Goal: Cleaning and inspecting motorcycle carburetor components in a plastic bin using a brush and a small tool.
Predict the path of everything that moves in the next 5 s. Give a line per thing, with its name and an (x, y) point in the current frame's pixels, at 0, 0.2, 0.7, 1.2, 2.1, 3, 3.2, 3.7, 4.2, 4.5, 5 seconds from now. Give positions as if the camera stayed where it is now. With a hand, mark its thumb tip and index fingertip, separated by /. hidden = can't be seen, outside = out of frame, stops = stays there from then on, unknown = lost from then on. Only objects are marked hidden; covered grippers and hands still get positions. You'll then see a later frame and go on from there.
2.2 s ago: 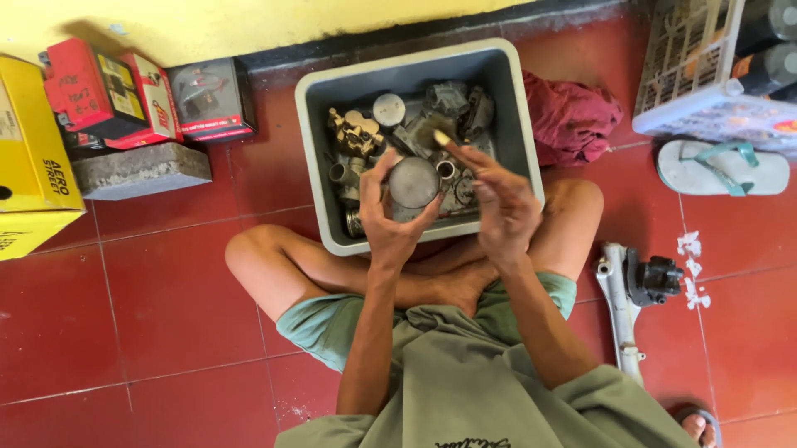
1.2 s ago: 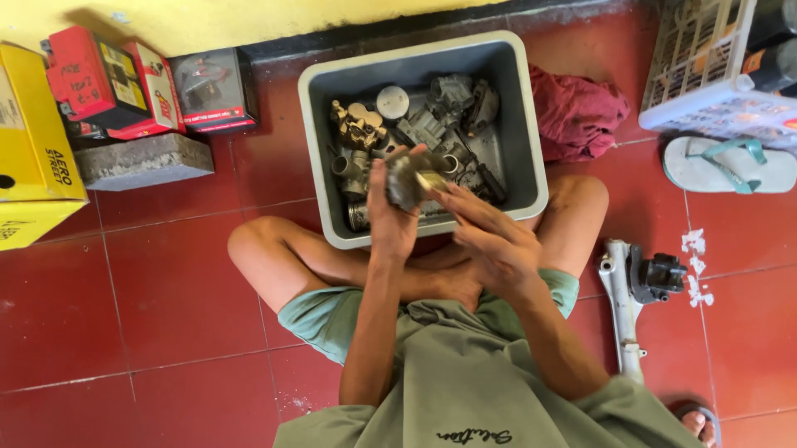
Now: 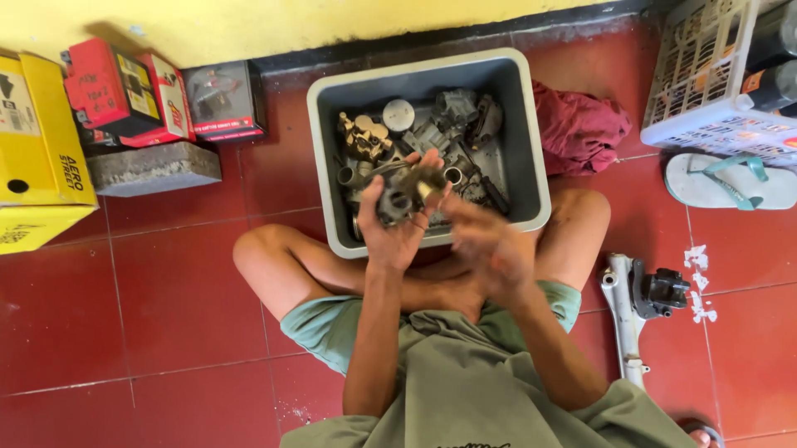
gray metal piston: (401, 199) (390, 195) (425, 188) (398, 187) (415, 177) (388, 180) (385, 187) (393, 201) (405, 200) (400, 204) (385, 201)
paintbrush with orange-brown handle: (453, 209) (486, 187) (480, 188) (510, 209) (487, 219) (561, 152) (492, 180) (479, 196) (467, 210) stops
black-handled screwdriver: (483, 180) (483, 180) (483, 180) (483, 180) (483, 180) (483, 180) (485, 182) (489, 187) (492, 191) (495, 193) (454, 249)
left hand: (379, 178)/(416, 154) (363, 179)/(405, 150) (415, 198)/(413, 153) (369, 172)/(389, 151) (373, 170)/(409, 157) (372, 182)/(369, 161) (373, 182)/(365, 173) (422, 197)/(383, 172) (427, 200)/(386, 172) (424, 201)/(386, 175) (405, 193)/(368, 182)
right hand: (498, 258)/(459, 239) (499, 215)/(502, 203) (481, 215)/(481, 209) (525, 210)/(531, 205) (482, 218)/(495, 218) (595, 144)/(581, 147) (490, 168)/(505, 166) (488, 191)/(490, 187) (483, 185)/(492, 179) (508, 198)/(494, 185) (472, 261)/(458, 250)

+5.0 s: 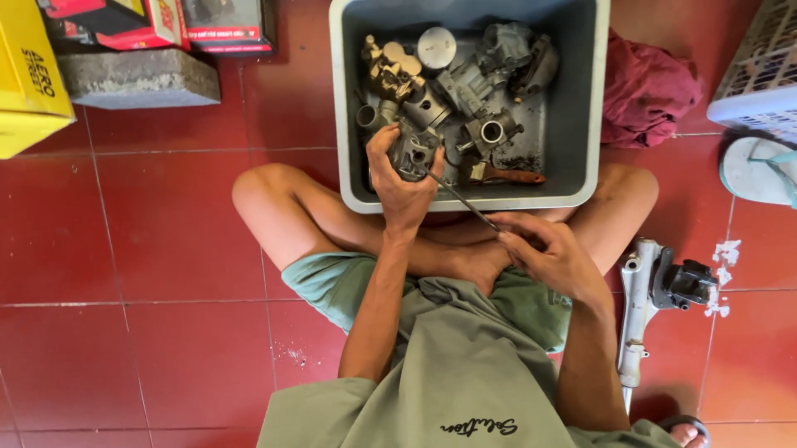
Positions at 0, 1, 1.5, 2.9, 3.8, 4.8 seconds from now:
gray metal piston: (413, 154) (411, 154) (410, 154) (396, 157) (400, 141) (406, 194)
black-handled screwdriver: (486, 220) (482, 214) (480, 212) (539, 193) (528, 227) (528, 211)
left hand: (437, 148)/(397, 129) (438, 148)/(394, 130) (435, 147)/(393, 128) (358, 142)/(423, 130) (368, 131)/(388, 100) (402, 199)/(390, 154)
right hand: (504, 236)/(490, 223) (494, 232)/(484, 214) (490, 229)/(482, 209) (538, 217)/(550, 183) (552, 248)/(552, 228) (568, 239)/(565, 221)

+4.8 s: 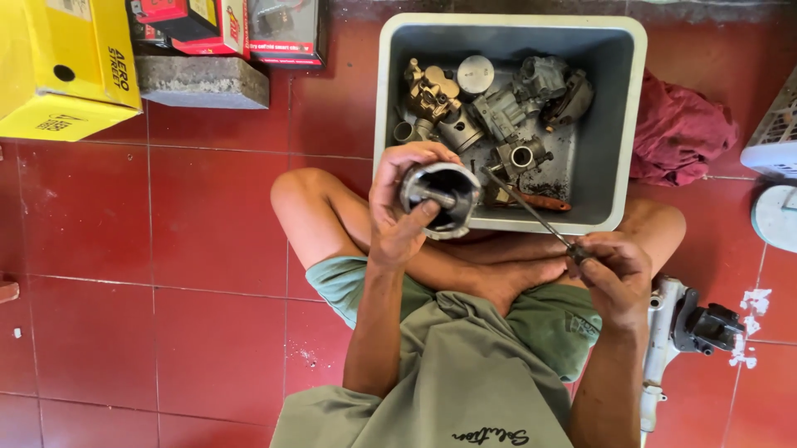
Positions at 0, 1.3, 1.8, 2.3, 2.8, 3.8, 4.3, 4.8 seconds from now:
gray metal piston: (440, 199) (434, 166) (420, 166) (448, 159) (401, 162) (454, 162) stops
paintbrush with orange-brown handle: (528, 199) (528, 199) (528, 199) (528, 199) (515, 202) (556, 149) (561, 172) (582, 170)
black-handled screwdriver: (552, 231) (615, 202) (588, 139) (563, 118) (564, 126) stops
left hand: (436, 203)/(428, 162) (432, 170)/(435, 140) (423, 180)/(411, 137) (468, 168)/(446, 138) (408, 156)/(379, 139) (439, 153)/(444, 132) (434, 161)/(452, 156) (437, 152)/(449, 145)
right hand: (590, 263)/(588, 245) (643, 197)/(623, 193) (566, 133)/(590, 138) (551, 133)/(561, 128) (512, 209)/(522, 205) (548, 167)/(548, 164) (560, 197)/(569, 185) (573, 186)/(567, 168)

